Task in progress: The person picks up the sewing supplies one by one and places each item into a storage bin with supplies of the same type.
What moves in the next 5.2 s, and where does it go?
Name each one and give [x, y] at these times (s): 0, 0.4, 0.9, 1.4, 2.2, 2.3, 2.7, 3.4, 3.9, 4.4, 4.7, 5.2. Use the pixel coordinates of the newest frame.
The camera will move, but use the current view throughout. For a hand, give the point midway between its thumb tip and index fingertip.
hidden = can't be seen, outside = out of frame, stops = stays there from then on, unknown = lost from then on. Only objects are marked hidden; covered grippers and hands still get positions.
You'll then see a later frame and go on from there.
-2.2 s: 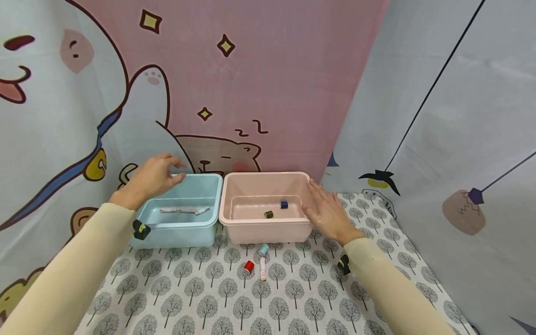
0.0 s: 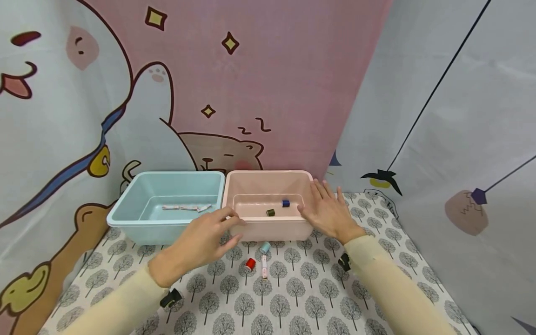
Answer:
red thread spool: [250, 264] [250, 264] [250, 264] [250, 264] [250, 264] [250, 264] [251, 263] [255, 256] [258, 247] [258, 237] [258, 230] [257, 219]
left hand: [248, 232] [253, 244] [257, 254] [258, 259] [258, 266] [257, 267] [257, 268] [261, 260] [264, 250] [264, 240] [264, 233] [264, 222]

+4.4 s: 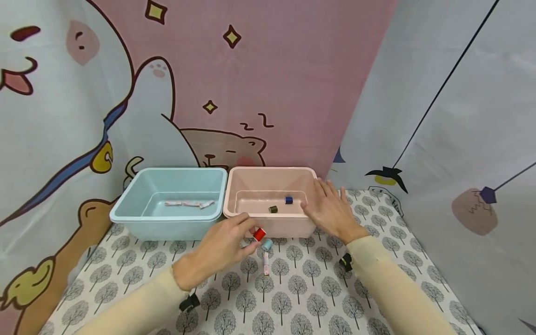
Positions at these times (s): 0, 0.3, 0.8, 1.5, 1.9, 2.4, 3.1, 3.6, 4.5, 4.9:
red thread spool: [260, 234] [260, 228] [259, 217] [259, 197] [259, 185] [259, 172] [259, 164] [259, 165] [246, 210] [246, 210]
left hand: [266, 238] [266, 231] [266, 220] [266, 200] [265, 187] [265, 175] [264, 165] [266, 167] [259, 173] [261, 179]

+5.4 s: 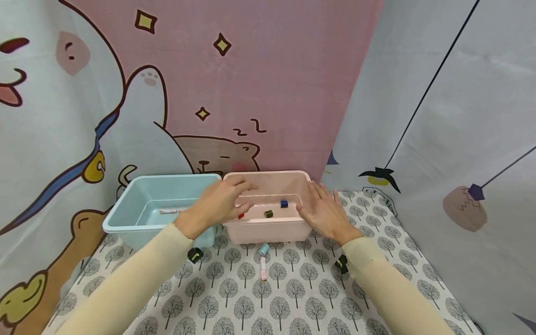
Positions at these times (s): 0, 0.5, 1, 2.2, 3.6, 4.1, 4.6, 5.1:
left hand: [261, 196] [265, 213] [271, 236] [271, 267] [273, 276] [274, 275] [277, 272] [277, 266]

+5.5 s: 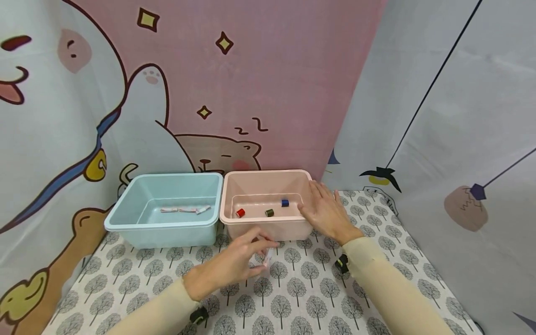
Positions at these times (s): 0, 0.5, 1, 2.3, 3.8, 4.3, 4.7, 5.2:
slim pink-and-white needle case: [267, 257] [263, 242] [249, 220] [214, 181] [200, 192] [191, 220] stops
left hand: [279, 258] [273, 242] [257, 220] [223, 181] [204, 177] [210, 177] [218, 184] [227, 192]

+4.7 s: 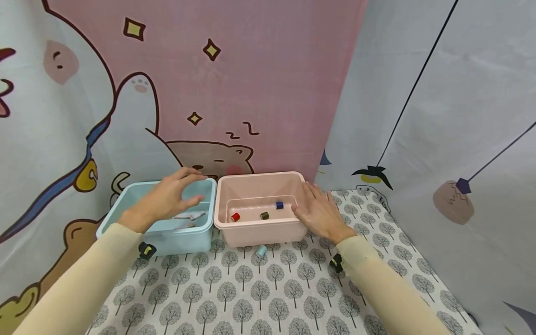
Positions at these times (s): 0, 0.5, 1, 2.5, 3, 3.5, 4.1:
left hand: [210, 188] [219, 197] [226, 208] [261, 255] [267, 259] [269, 261] [271, 261]

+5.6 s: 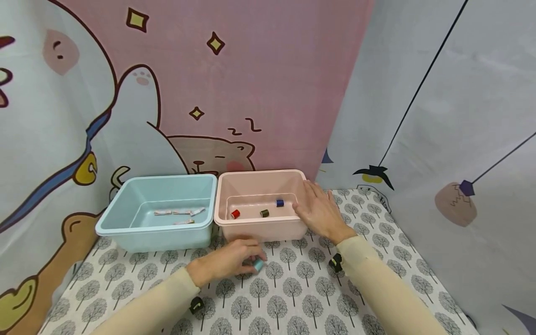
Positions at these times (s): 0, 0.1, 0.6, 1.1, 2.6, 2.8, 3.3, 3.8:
light blue thread spool: [259, 265] [259, 265] [262, 265] [263, 263] [265, 232] [265, 226] [262, 205] [259, 188]
left hand: [267, 269] [268, 269] [270, 270] [270, 268] [274, 237] [272, 229] [270, 209] [265, 192]

